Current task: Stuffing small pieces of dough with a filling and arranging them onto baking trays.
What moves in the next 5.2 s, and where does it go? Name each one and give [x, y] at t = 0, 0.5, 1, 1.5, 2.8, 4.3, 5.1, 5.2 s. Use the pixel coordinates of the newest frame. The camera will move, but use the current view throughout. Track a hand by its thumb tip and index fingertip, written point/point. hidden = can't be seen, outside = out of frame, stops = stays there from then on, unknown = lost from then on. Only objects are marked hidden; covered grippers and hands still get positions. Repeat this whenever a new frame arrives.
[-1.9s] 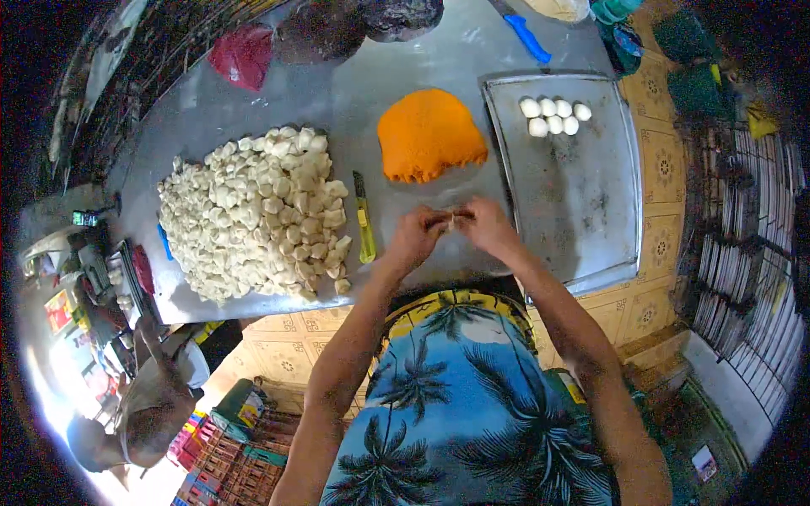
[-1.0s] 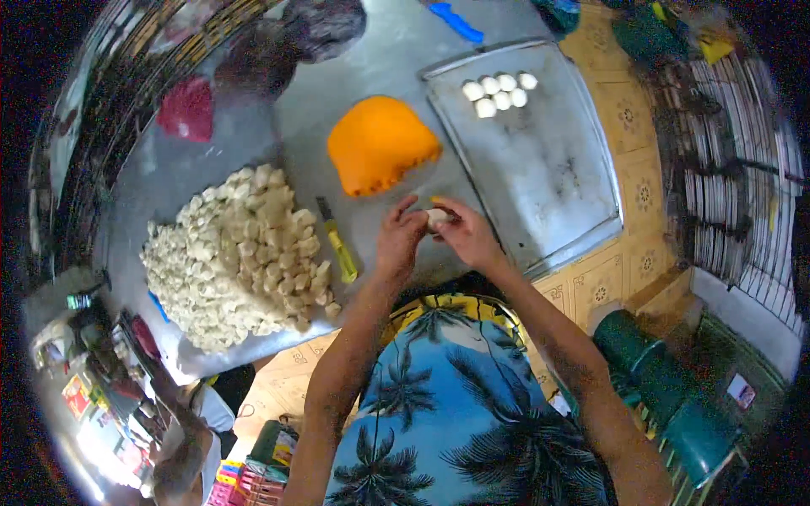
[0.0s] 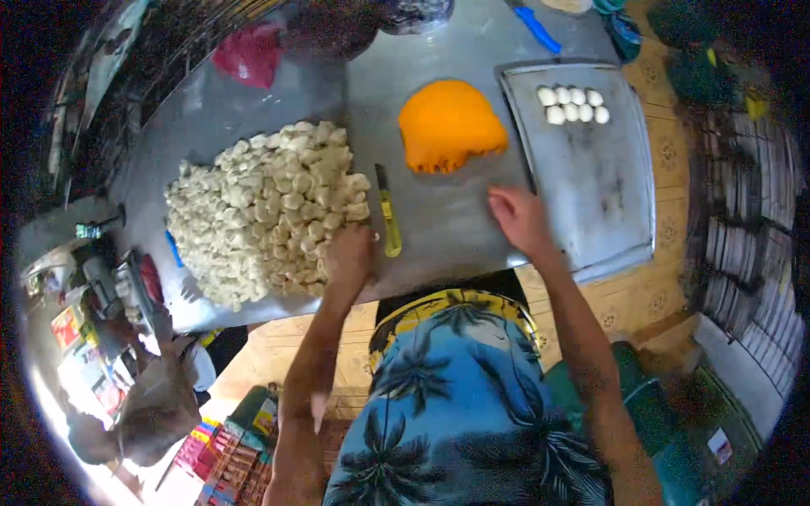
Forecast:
small white dough piece: [372, 237] [423, 225] [455, 177] [467, 203] [475, 205] [612, 101] stops
small white dough piece: hidden hidden hidden hidden hidden [337, 161] [466, 187] [472, 180]
small white dough piece: hidden hidden hidden hidden hidden [358, 164] [414, 174] [414, 174]
left hand: [369, 249]/[365, 237] [426, 232]/[423, 218] [453, 186]/[456, 183] [465, 211]/[468, 203] [473, 214]/[461, 181] [341, 164]/[331, 155] [465, 197]/[466, 195] [465, 187]/[471, 185]
right hand: [496, 199]/[496, 186] [485, 157]/[487, 147] [468, 199]/[464, 182] [473, 209]/[472, 193] [481, 206]/[481, 197] [503, 167]/[505, 152] [485, 196]/[478, 193] [480, 206]/[474, 192]

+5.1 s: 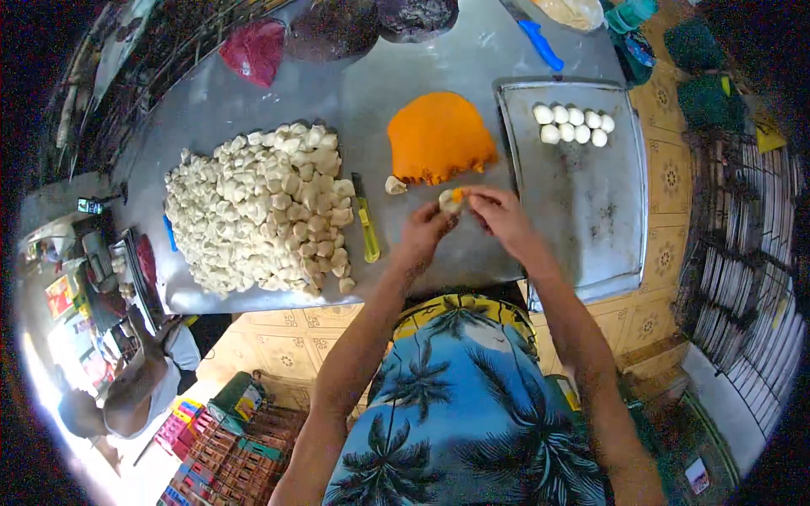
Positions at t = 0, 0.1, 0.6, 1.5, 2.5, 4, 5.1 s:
small white dough piece: [449, 201] [453, 195] [457, 217] [475, 234] [618, 141] [611, 137] [611, 137]
small white dough piece: [395, 186] [395, 186] [395, 186] [395, 186] [395, 186] [455, 197] [465, 225]
left hand: [450, 210]/[452, 208] [450, 200]/[458, 198] [460, 226]/[456, 217] [469, 246]/[473, 216] [454, 211]/[454, 202] [455, 197]/[462, 199] [454, 229]/[460, 219]
right hand: [470, 211]/[464, 207] [464, 221]/[459, 207] [461, 221]/[461, 208] [468, 232]/[467, 228] [607, 137]/[611, 132] [480, 208]/[475, 186] [464, 228]/[469, 223]

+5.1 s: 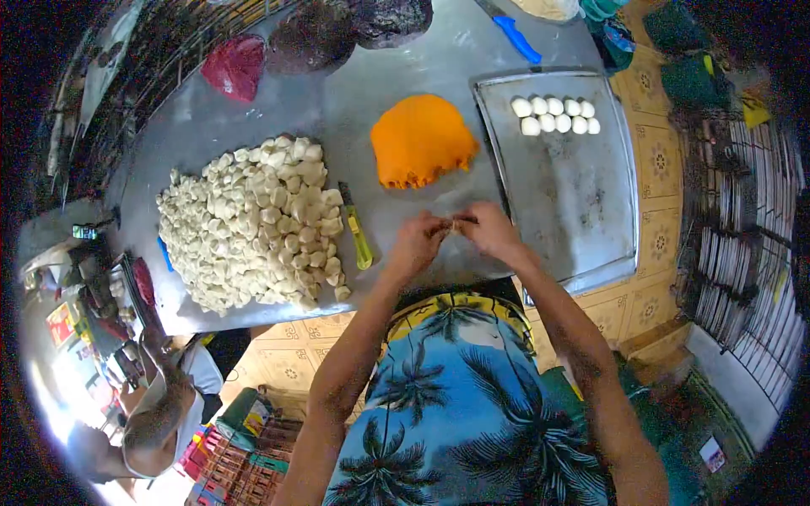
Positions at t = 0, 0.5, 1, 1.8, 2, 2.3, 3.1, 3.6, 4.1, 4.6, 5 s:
small white dough piece: [453, 225] [452, 219] [499, 192] [600, 113] stops
small white dough piece: hidden hidden hidden hidden [347, 166] [419, 242] [443, 213] [441, 213] [452, 230] [451, 215] [523, 185]
left hand: [443, 230]/[449, 219] [452, 227]/[447, 198] [461, 208]/[461, 198] [324, 152]/[315, 144] [353, 170]/[346, 163] [420, 242]/[420, 232] [446, 219]/[449, 208] [440, 217]/[443, 207] [449, 231]/[452, 215] [443, 224]/[434, 197] [478, 207]/[471, 186]
right hand: [453, 228]/[457, 223] [458, 216]/[458, 213] [504, 192]/[501, 184] [511, 186]/[510, 175] [475, 186]/[478, 175] [462, 168]/[466, 163] [451, 211]/[449, 202] [449, 221]/[444, 203] [452, 231]/[456, 224] [453, 216]/[455, 210] [523, 188]/[522, 179]

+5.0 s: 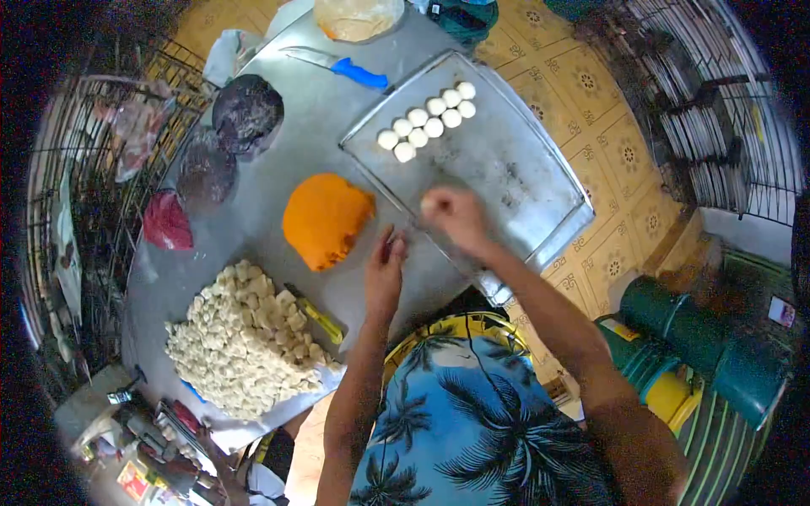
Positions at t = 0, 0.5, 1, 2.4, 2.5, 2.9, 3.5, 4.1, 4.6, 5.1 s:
small white dough piece: [430, 205] [482, 97] [489, 108] stops
small white dough piece: hidden hidden hidden hidden hidden [285, 332] [341, 298] [362, 304] [354, 295] [388, 292]
metal baking tray: [466, 171] [475, 166] [484, 165] [457, 197] stops
left hand: [402, 245]/[392, 228] [427, 228]/[404, 213] [409, 222]/[390, 200] [254, 276]/[247, 266] [235, 278]/[234, 275] [298, 325]/[293, 315] [345, 297]/[351, 288] [363, 304]/[362, 292] [357, 292]/[357, 281] [381, 291]/[386, 280]
right hand: [432, 208]/[429, 199] [476, 101]/[477, 97] [519, 121]/[524, 114] [379, 294]/[378, 288] [370, 291]/[369, 283] [353, 256]/[350, 245] [363, 307]/[352, 295] [367, 298]/[366, 288] [366, 287]/[362, 279] [393, 284]/[398, 275]

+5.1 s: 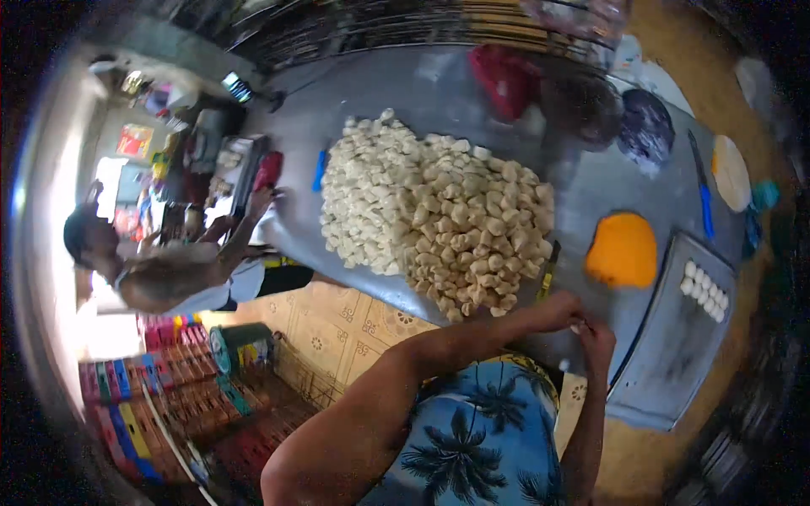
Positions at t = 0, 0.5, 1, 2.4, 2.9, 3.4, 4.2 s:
small white dough piece: [578, 326] [575, 308] [613, 328] [668, 317] stops
small white dough piece: hidden hidden hidden [559, 303] [585, 308] [574, 315] [577, 330]
left hand: [576, 320]/[583, 318] [568, 319]/[580, 290] [593, 322]/[594, 312] [554, 305]/[554, 300] [576, 299]/[578, 299] [572, 311]/[574, 308] [563, 335]/[581, 311]
right hand: [580, 325]/[583, 322] [571, 310]/[572, 307] [606, 329]/[610, 319] [587, 286]/[586, 288] [582, 309]/[583, 301] [573, 318]/[579, 309] [573, 324]/[571, 320]

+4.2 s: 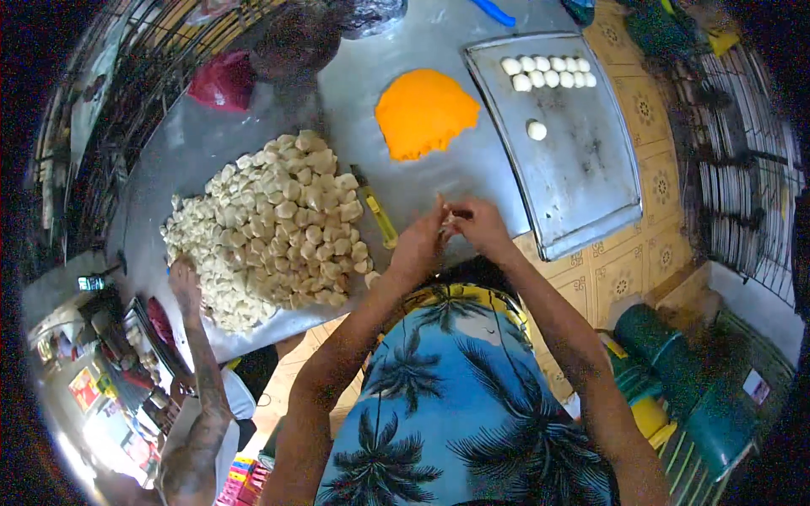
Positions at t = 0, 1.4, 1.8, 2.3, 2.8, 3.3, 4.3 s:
small white dough piece: [447, 220] [544, 147] stops
small white dough piece: hidden hidden [399, 230] [423, 192] [434, 200] [445, 216] [468, 213]
left hand: [447, 231]/[442, 198] [312, 204]/[306, 193] [407, 231]/[404, 221] [423, 194]/[428, 190] [436, 210]/[436, 201] [440, 214]/[446, 204] [454, 207]/[441, 184]
right hand: [447, 214]/[444, 212] [467, 194]/[469, 186] [441, 146]/[442, 138] [439, 210]/[436, 192] [440, 208]/[438, 195] [450, 217]/[448, 208] [465, 214]/[463, 198]

